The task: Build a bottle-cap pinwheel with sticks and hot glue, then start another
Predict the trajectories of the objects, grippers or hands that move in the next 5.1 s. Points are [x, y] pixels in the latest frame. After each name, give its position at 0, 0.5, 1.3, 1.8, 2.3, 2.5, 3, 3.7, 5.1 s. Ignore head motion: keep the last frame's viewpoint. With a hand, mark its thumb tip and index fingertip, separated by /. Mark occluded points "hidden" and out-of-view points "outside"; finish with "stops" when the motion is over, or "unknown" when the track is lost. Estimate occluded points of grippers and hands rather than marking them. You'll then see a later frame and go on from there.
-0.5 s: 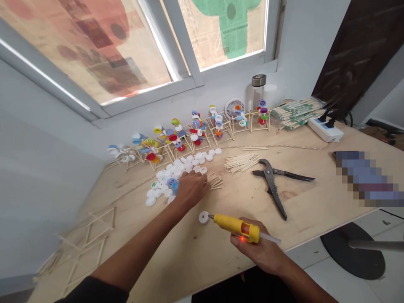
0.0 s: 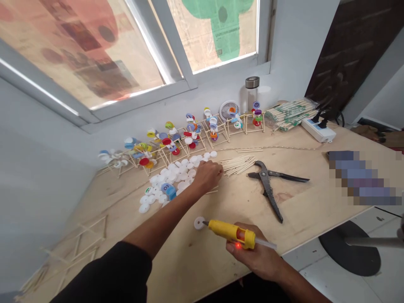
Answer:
left hand: [219, 174]/[221, 177] [225, 177]/[225, 179] [223, 178]/[225, 178] [197, 187]/[199, 188] [212, 176]/[213, 175] [223, 171]/[223, 167] [224, 174]/[224, 174] [215, 163]/[220, 162] [230, 164]/[238, 161]

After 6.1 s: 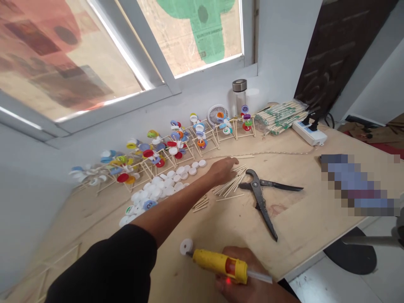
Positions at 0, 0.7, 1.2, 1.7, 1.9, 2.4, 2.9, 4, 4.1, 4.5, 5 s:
left hand: [233, 173]/[237, 166] [240, 169]/[246, 167] [243, 167]/[245, 168] [244, 167]/[244, 167] [244, 168]/[244, 166] [242, 163]/[242, 165] [226, 194]/[229, 197] [227, 182]/[230, 183] [228, 182]/[230, 183] [232, 182]/[232, 178] [227, 187]/[226, 185]

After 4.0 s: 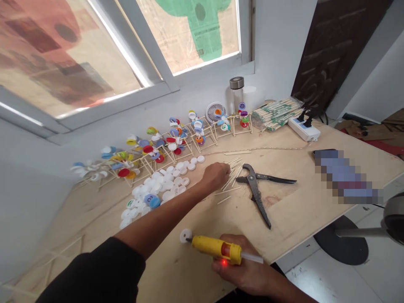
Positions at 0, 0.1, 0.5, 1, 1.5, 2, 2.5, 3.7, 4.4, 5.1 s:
left hand: [224, 176]/[227, 177] [225, 176]/[227, 177] [229, 176]/[229, 173] [224, 181]/[224, 179] [196, 198]/[198, 199] [215, 188]/[216, 189] [190, 196]/[190, 199] [215, 178]/[218, 181] [214, 179]/[217, 180] [216, 184]/[217, 181]

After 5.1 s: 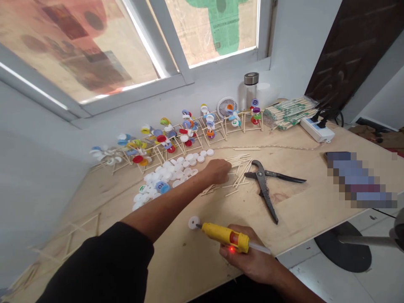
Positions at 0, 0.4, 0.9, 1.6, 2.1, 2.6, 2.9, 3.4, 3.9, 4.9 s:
yellow hot glue gun: [225, 236] [226, 236] [230, 227] [245, 224] [249, 221] stops
left hand: [224, 177]/[225, 175] [223, 177]/[226, 175] [198, 184]/[201, 186] [228, 175]/[230, 175] [206, 179]/[209, 180] [213, 184]/[214, 185] [236, 186]/[233, 185] [230, 178]/[228, 180] [225, 194]/[227, 195] [199, 182]/[201, 184]
right hand: [223, 253]/[228, 254] [222, 252]/[228, 253] [223, 242]/[229, 243] [240, 232]/[246, 238] [243, 230]/[246, 234] stops

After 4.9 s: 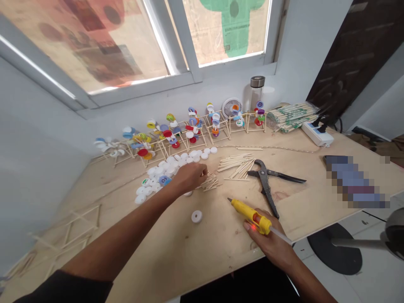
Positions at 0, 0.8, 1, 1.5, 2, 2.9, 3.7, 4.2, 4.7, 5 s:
left hand: [205, 177]/[205, 179] [234, 170]/[234, 171] [234, 171]/[234, 170] [201, 184]/[202, 187] [198, 181]/[199, 183] [226, 173]/[229, 173] [230, 161]/[231, 162] [229, 165]/[231, 166] [227, 161]/[228, 162] [229, 163]/[231, 165]
right hand: [247, 223]/[248, 228] [247, 225]/[255, 232] stops

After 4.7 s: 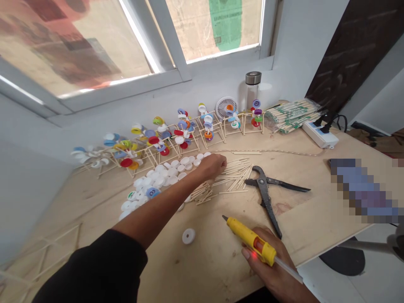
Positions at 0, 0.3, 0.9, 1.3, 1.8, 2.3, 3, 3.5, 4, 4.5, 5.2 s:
left hand: [222, 169]/[224, 170] [224, 171]/[227, 173] [227, 172]/[227, 175] [228, 172]/[229, 174] [242, 169]/[243, 166] [242, 170]/[243, 165] [196, 199]/[197, 201] [211, 187]/[213, 188] [227, 176]/[227, 177] [245, 186]/[239, 180] [226, 185]/[229, 184]
right hand: [246, 251]/[254, 258] [245, 250]/[254, 258] [246, 252]/[255, 259] [245, 251]/[256, 258] [245, 251]/[255, 258] [245, 250]/[253, 257] [245, 249]/[247, 249] [246, 249]/[249, 254] [246, 251]/[247, 253] [247, 251]/[248, 254] [246, 251]/[250, 257]

